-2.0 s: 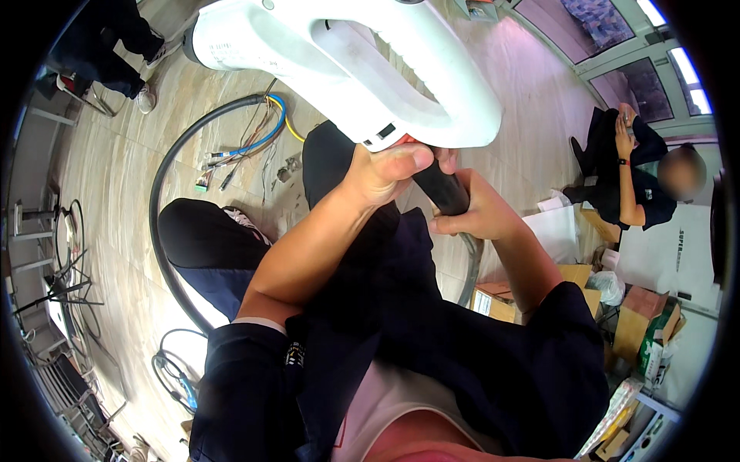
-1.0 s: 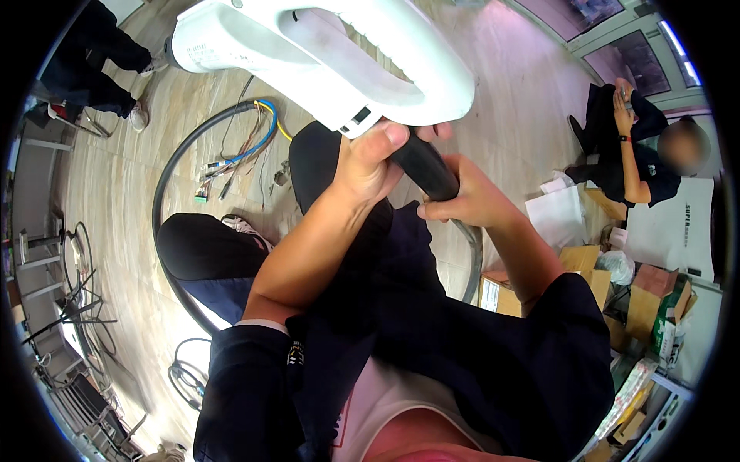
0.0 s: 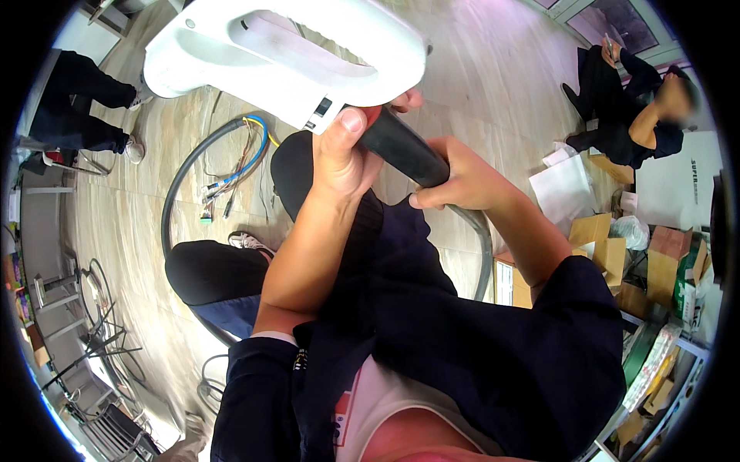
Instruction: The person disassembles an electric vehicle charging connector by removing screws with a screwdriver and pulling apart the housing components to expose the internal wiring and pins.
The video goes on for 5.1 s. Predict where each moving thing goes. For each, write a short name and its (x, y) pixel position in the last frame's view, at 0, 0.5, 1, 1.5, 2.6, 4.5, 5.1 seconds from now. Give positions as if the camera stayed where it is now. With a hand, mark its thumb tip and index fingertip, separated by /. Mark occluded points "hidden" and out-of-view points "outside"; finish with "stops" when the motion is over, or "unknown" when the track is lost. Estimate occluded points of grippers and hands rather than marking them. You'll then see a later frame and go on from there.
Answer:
white EV charging connector: (277, 64) (331, 41) (274, 42) outside outside outside (364, 23)
thick black charging cable: (410, 152) (432, 142) (426, 140) (447, 121) (478, 161) (460, 189) (456, 215)
red sealing ring: (372, 114) (382, 95) (377, 103) hidden (525, 83) hidden hidden
left hand: (354, 120)/(388, 75) (391, 102)/(429, 68) (349, 102)/(378, 39) (499, 70)/(470, 53) (558, 122)/(549, 88) (499, 110)/(485, 79) (480, 134)/(467, 113)
right hand: (416, 203)/(414, 178) (421, 188)/(434, 175) (431, 187)/(430, 166) (417, 140)/(431, 122) (456, 143)/(472, 133) (436, 135)/(450, 128) (428, 151)/(438, 133)

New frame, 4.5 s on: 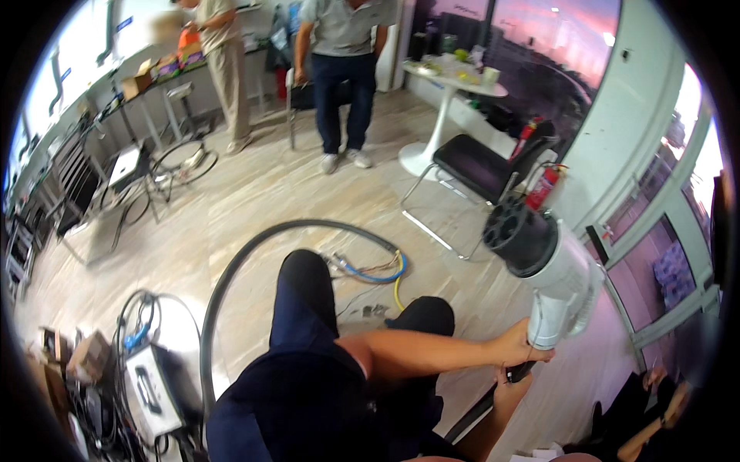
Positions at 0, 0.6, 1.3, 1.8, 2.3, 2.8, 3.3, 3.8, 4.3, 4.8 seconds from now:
white EV charging connector: (557, 271) (529, 279) (511, 292) (504, 284) (501, 284) (504, 285) (508, 278) (459, 273) stops
thick black charging cable: (486, 404) (471, 415) (352, 221) (341, 223) (331, 222) (340, 222) (331, 223) (301, 291) (479, 352) (472, 344)
red sealing ring: hidden hidden (510, 367) (531, 359) (525, 364) (516, 369) (520, 365) (515, 363) (509, 367) (501, 363)
left hand: (550, 359)/(554, 343) (532, 366)/(534, 354) (529, 372)/(536, 360) (531, 369)/(531, 356) (522, 377)/(529, 363) (525, 380)/(533, 365) (518, 378)/(522, 364) (511, 376)/(518, 362) (509, 375)/(513, 359) (501, 380)/(510, 361)
right hand: (502, 365)/(512, 366) (492, 368)/(505, 363) (492, 369)/(506, 358) (494, 372)/(505, 364) (485, 374)/(502, 364) (491, 373)/(507, 359) (486, 368)/(506, 354) (484, 368)/(502, 353) (475, 370)/(491, 360) (474, 369)/(484, 362)

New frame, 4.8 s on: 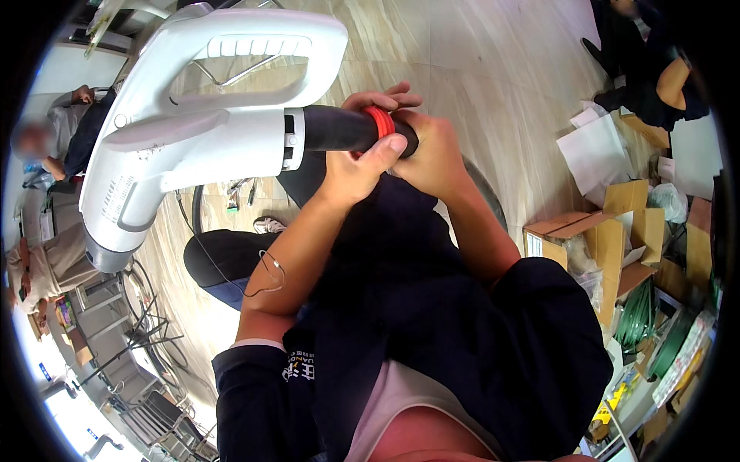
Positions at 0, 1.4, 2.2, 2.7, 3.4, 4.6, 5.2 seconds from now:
white EV charging connector: (191, 133) (195, 144) (178, 145) (207, 124) (228, 103) (294, 39) (274, 51)
thick black charging cable: (341, 129) (344, 130) (382, 144) (355, 135) (351, 112) (267, 116) (244, 137)
red sealing ring: (382, 122) (392, 128) (426, 146) (427, 131) (430, 122) (426, 91) (406, 95)
left hand: (407, 143)/(395, 103) (398, 136)/(392, 103) (441, 169)/(427, 127) (442, 148)/(430, 114) (378, 150)/(369, 110) (242, 229)/(257, 175) (198, 244)/(228, 219)
right hand: (379, 146)/(382, 126) (387, 153)/(387, 125) (426, 166)/(435, 149) (426, 158)/(437, 142) (435, 145)/(450, 129) (424, 121)/(442, 112) (412, 124)/(429, 118)

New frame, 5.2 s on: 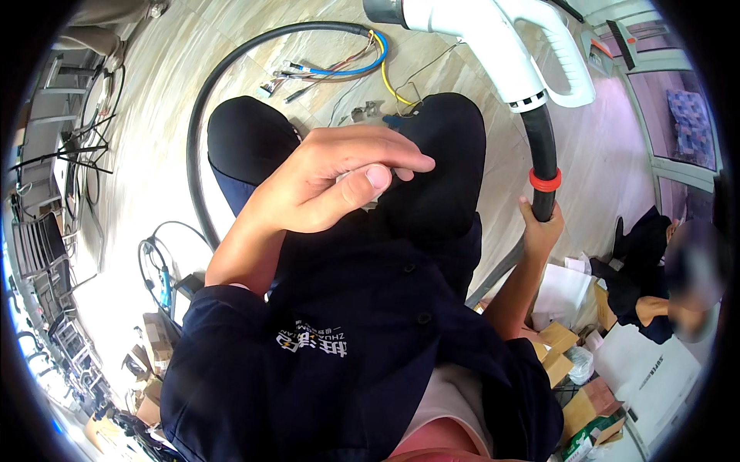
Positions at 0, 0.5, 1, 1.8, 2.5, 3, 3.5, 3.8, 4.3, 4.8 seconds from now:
white EV charging connector: (491, 35) (488, 40) (476, 38) (468, 43) (496, 62) (477, 48) (457, 40) (444, 48) (430, 52) (418, 60)
thick black charging cable: (541, 148) (542, 148) (540, 148) (532, 145) (497, 192) (498, 124) (482, 118) stops
red sealing ring: (545, 181) (544, 181) (541, 180) (535, 179) (513, 156) (498, 140) (470, 122) stops
left hand: (384, 171)/(419, 167) (359, 140)/(391, 147) (355, 108)/(357, 94) outside/(406, 6) (436, 16)/(431, 6) (426, 3)/(421, 2) (420, 19)/(410, 15) (419, 27)/(408, 22) (402, 41)/(389, 35) (394, 50)/(388, 39)
right hand: (523, 197)/(535, 205) (524, 199)/(535, 204) (522, 199)/(535, 206) (517, 195)/(529, 197) (493, 170)/(504, 171) (485, 166)/(492, 152) (491, 133)/(491, 123) (492, 38)/(486, 54) (426, 27)/(437, 55) (422, 41)/(425, 61)

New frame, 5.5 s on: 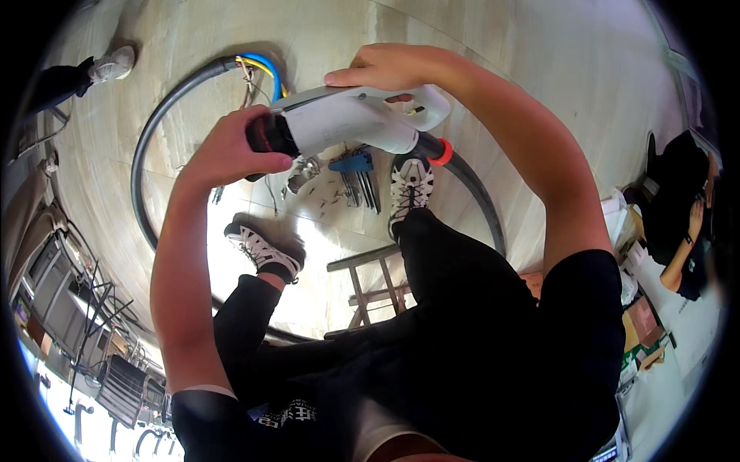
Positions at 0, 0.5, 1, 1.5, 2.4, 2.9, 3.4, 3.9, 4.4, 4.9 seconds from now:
white EV charging connector: (347, 119) (355, 120) (356, 121) (348, 122) (383, 132) (385, 132) (379, 133) (372, 135) (366, 132) (347, 111)
thick black charging cable: (474, 187) (474, 187) (474, 187) (474, 187) (474, 187) (474, 187) (474, 187) (474, 187) (474, 187) (424, 145)
left hand: (286, 166)/(277, 126) (293, 168)/(285, 128) (300, 181)/(281, 140) (310, 184)/(285, 145) (339, 193)/(309, 152) (340, 194)/(307, 161) (334, 196)/(307, 161) (342, 196)/(309, 143) (329, 195)/(303, 146) (301, 156)/(291, 125)
right hand: (328, 83)/(368, 99) (343, 85)/(371, 93) (418, 130)/(405, 83) (389, 94)/(384, 65) (420, 105)/(419, 90) (430, 107)/(425, 87) (420, 110)/(417, 91) (415, 96)/(415, 83) (441, 145)/(441, 100) (420, 164)/(424, 146)

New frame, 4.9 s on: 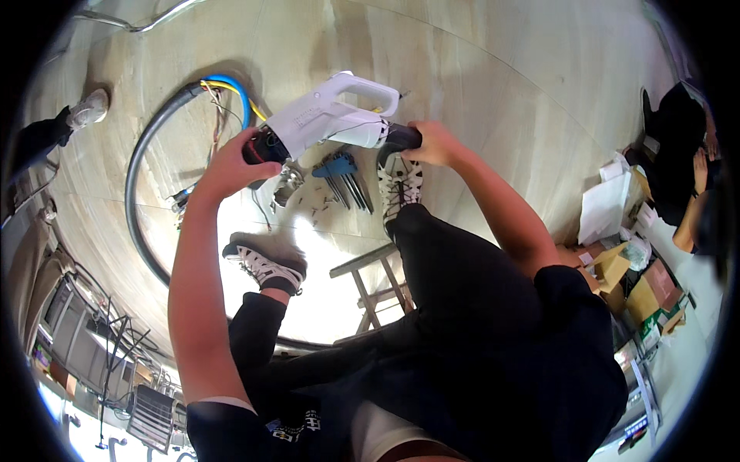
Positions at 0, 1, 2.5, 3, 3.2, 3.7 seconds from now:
white EV charging connector: (320, 115) (319, 110) (297, 116) (305, 97) (308, 98) (314, 91)
thick black charging cable: (405, 137) (420, 140) (429, 157) (424, 140) (414, 129) (418, 127)
left hand: (278, 170)/(265, 140) (406, 134)/(404, 134) (381, 134)/(379, 139) (379, 119)/(386, 113) (347, 138)/(345, 111) (280, 137)/(255, 104)
right hand: (406, 157)/(408, 138) (404, 155)/(409, 137) (451, 180)/(456, 165) (442, 167)/(447, 152) (442, 166)/(447, 149) (352, 75)/(352, 61)

